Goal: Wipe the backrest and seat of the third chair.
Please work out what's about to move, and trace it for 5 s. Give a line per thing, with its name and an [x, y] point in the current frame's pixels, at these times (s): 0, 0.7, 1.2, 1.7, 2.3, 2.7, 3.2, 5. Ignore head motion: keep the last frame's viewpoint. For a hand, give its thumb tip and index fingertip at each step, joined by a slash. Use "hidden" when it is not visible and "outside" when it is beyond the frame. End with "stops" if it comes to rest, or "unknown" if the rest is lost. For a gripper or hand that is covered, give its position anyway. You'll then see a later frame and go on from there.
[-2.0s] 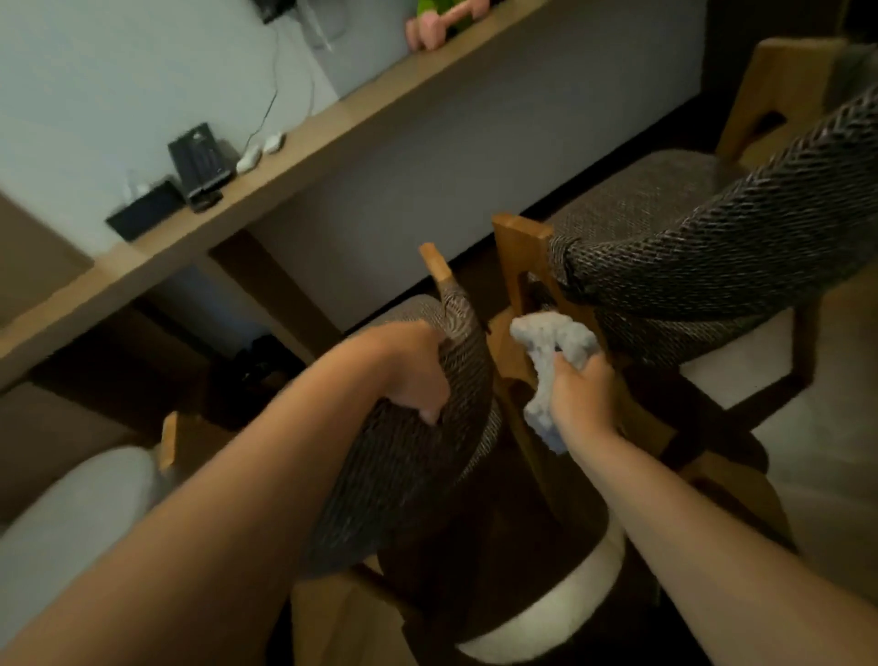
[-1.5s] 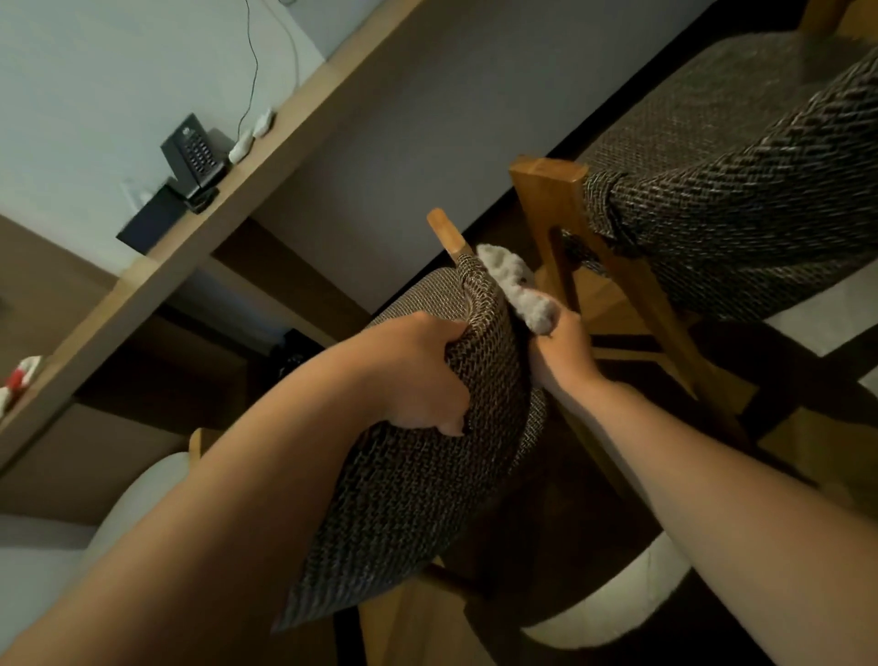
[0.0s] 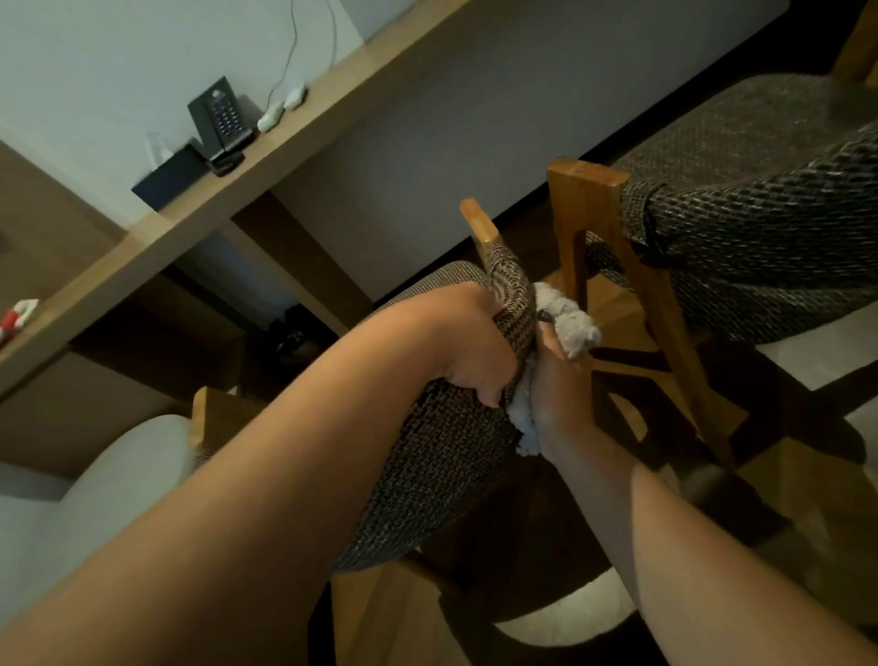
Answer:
fluffy light grey cleaning cloth: [556, 332] [546, 301] [532, 229] [549, 274] [540, 321] [520, 321] [523, 310] [520, 446]
left hand: [504, 391]/[495, 306] [509, 383]/[505, 327] [504, 370]/[495, 323] [503, 365]/[504, 325] [470, 368]/[465, 333] [467, 355]/[451, 340] [462, 354]/[449, 324] [321, 455]/[345, 411]
right hand: [541, 312]/[551, 317] [525, 299]/[543, 285] [527, 231]/[523, 241] [545, 283]/[543, 288] [524, 313]/[550, 305] [501, 344]/[535, 315] [505, 336]/[535, 301] [516, 439]/[515, 409]

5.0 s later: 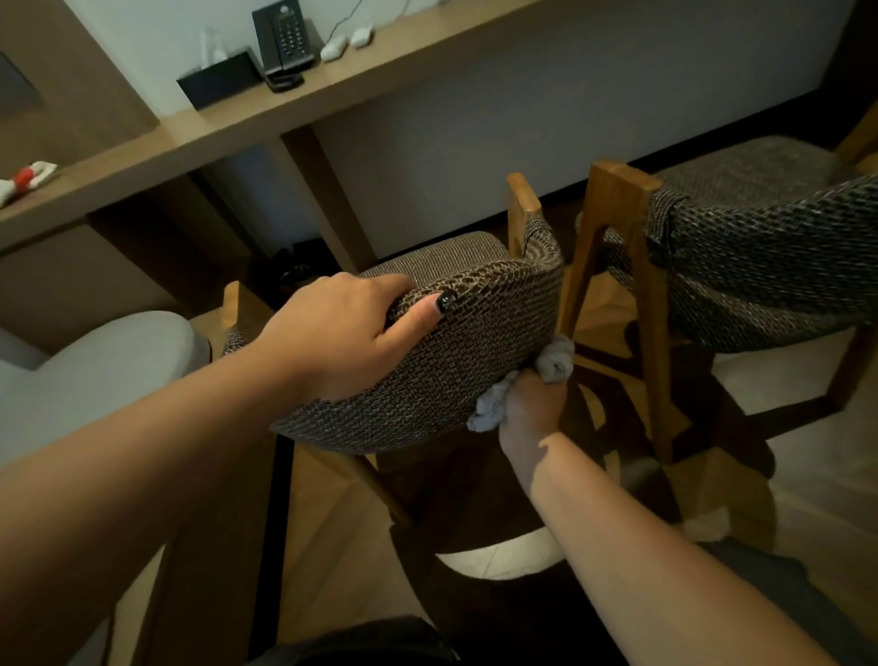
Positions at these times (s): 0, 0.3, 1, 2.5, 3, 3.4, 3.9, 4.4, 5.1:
fluffy light grey cleaning cloth: [521, 380] [499, 358] [498, 249] [533, 334] [486, 410] [480, 425] [512, 318] [435, 435] [383, 369]
left hand: [440, 295]/[420, 296] [440, 294]/[417, 300] [443, 290]/[402, 313] [440, 291]/[407, 312] [445, 290]/[409, 307] [443, 286]/[401, 316] [410, 247]/[406, 298] [407, 264]/[395, 300] [223, 399]/[230, 366]
right hand: [521, 373]/[523, 351] [461, 368]/[530, 335] [483, 285]/[507, 232] [509, 345]/[550, 323] [489, 392]/[483, 379] [499, 399]/[483, 418] [462, 346]/[527, 286] [421, 454]/[410, 416] [391, 402]/[339, 390]

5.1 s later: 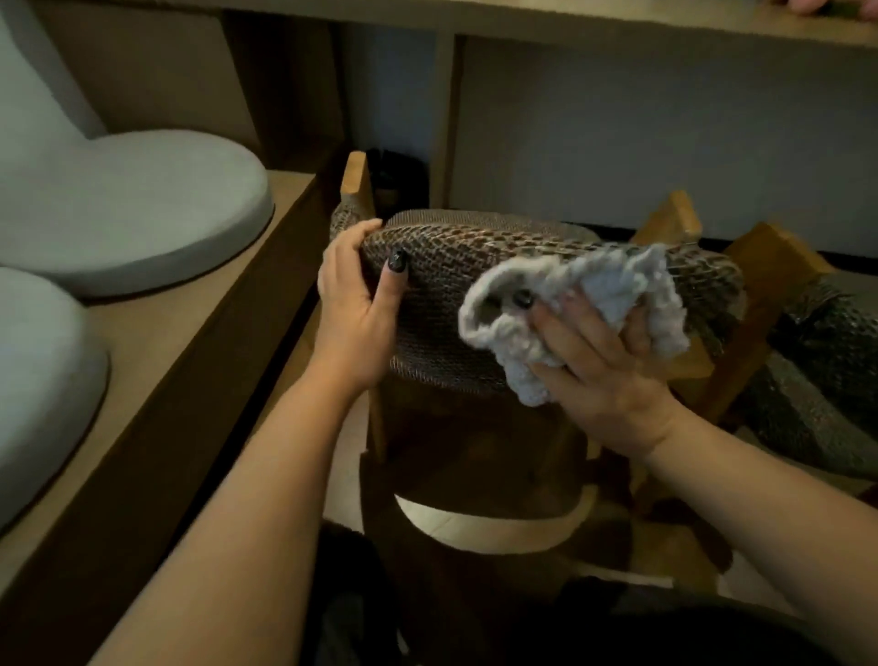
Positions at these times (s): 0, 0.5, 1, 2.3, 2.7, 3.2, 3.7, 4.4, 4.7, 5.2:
fluffy light grey cleaning cloth: [565, 305] [464, 366] [475, 376] [337, 291] [387, 348] [359, 303] [344, 270] [326, 242] [370, 234] [530, 212]
left hand: [405, 253]/[391, 227] [349, 235]/[366, 231] [309, 243]/[324, 244] [243, 236]/[296, 262] [263, 251]/[306, 287] [235, 255]/[272, 280] [221, 264]/[256, 286] [305, 255]/[361, 251] [333, 253]/[330, 258] [410, 293]/[335, 229]
right hand: [540, 341]/[522, 303] [496, 374]/[469, 347] [480, 414]/[448, 396] [342, 323]/[350, 308] [389, 394]/[397, 381] [321, 350]/[320, 334] [307, 318]/[311, 307] [337, 228]/[335, 215] [378, 233]/[383, 239] [512, 237]/[538, 232]

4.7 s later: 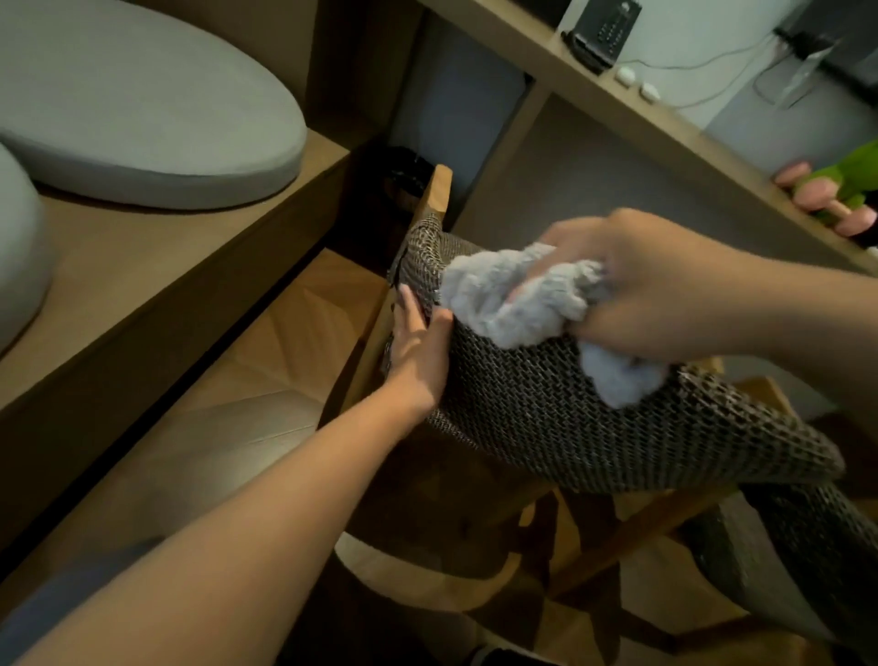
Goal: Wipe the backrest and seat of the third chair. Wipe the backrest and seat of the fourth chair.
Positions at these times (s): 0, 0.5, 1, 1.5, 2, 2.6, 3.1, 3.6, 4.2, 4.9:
fluffy light grey cleaning cloth: [538, 302] [727, 355] [727, 352] [653, 316] [566, 294] [603, 370] [542, 287] [638, 345] [593, 319] [408, 152]
left hand: [459, 292]/[408, 275] [551, 377]/[475, 270] [545, 360]/[512, 277] [452, 278]/[470, 260] [438, 269]/[462, 261] [446, 341]/[443, 296] [463, 287]/[432, 279] [455, 273]/[415, 239] [437, 261]/[383, 199] [348, 232]/[358, 218]
right hand: [553, 308]/[546, 311] [702, 373]/[719, 374] [741, 361]/[740, 374] [653, 355]/[641, 303] [525, 326]/[584, 304] [563, 408]/[607, 356] [534, 322]/[575, 286] [636, 371]/[676, 377] [579, 333]/[569, 322] [388, 161]/[416, 135]

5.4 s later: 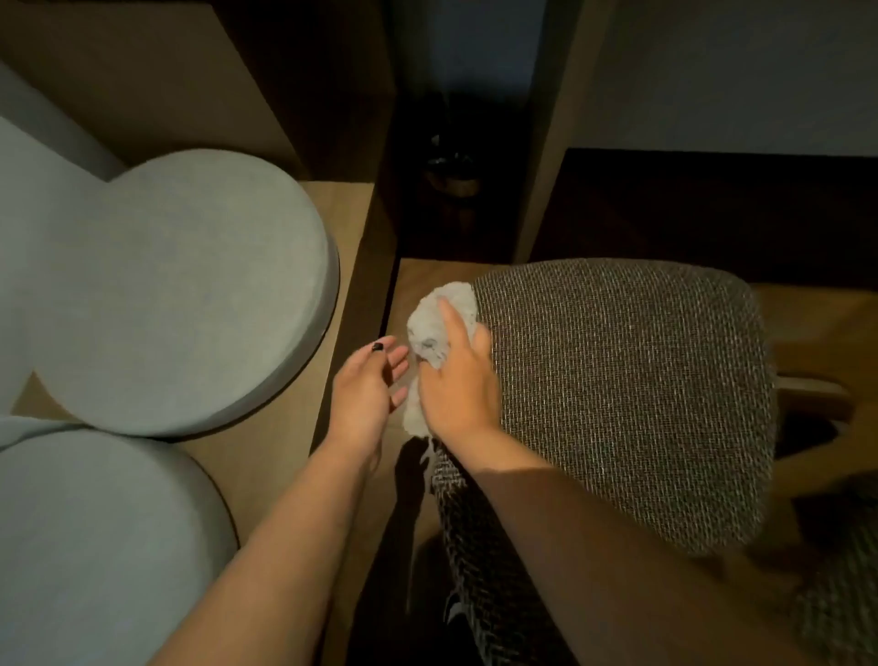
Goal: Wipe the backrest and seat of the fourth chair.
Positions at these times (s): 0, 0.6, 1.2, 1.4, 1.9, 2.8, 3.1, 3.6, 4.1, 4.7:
fluffy light grey cleaning cloth: [439, 332] [472, 350] [485, 397] [481, 392] [491, 376] [449, 369] [432, 454] [433, 373] [439, 338] [480, 310]
left hand: [386, 349]/[399, 338] [445, 310]/[454, 332] [494, 327]/[511, 332] [496, 355]/[523, 349] [477, 349]/[533, 311] [466, 311]/[459, 357] [465, 314]/[466, 358] [456, 311]/[444, 353] [469, 258]/[462, 308] [517, 236]/[513, 253]
right hand: [426, 355]/[441, 296] [461, 343]/[447, 355] [489, 384]/[485, 395] [477, 373]/[464, 391] [486, 368]/[471, 391] [429, 376]/[434, 345] [424, 401]/[433, 452] [406, 379]/[415, 350] [413, 329]/[433, 331] [468, 292]/[488, 291]

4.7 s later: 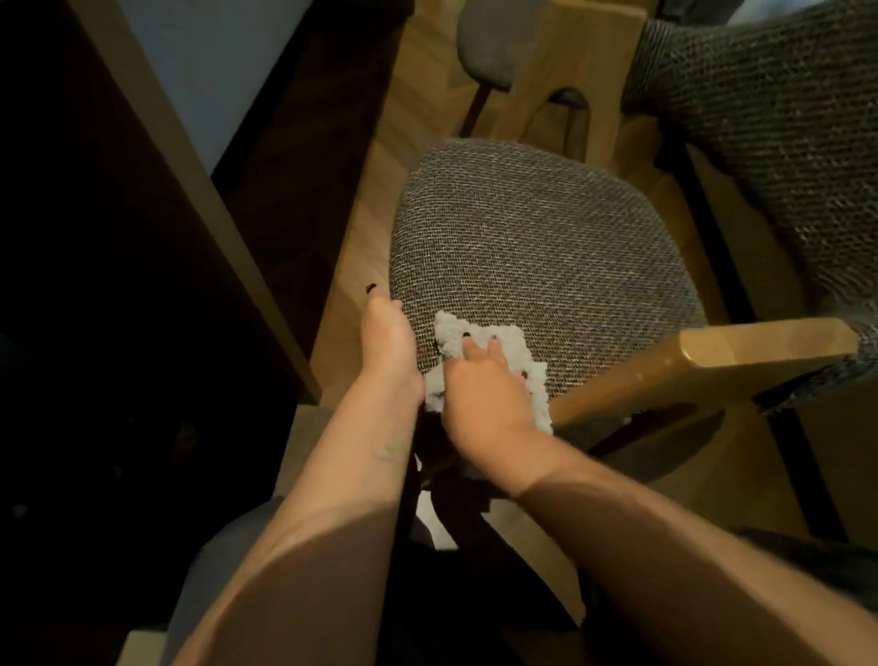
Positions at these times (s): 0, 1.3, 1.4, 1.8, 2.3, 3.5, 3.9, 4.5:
fluffy light grey cleaning cloth: [487, 368] [430, 201] [448, 172] [422, 230] [458, 152] [419, 214] [431, 302] [446, 305]
left hand: [390, 297]/[424, 299] [427, 279]/[385, 251] [427, 280]/[384, 254] [424, 285]/[387, 260] [434, 271]/[407, 271] [380, 270]/[397, 280] [355, 255]/[392, 273] [395, 252]/[424, 260]
right hand: [460, 384]/[448, 361] [442, 219]/[403, 195] [463, 183]/[432, 158] [442, 255]/[396, 226] [453, 176]/[453, 148] [432, 239]/[405, 212] [458, 309]/[412, 286] [462, 305]/[427, 297]

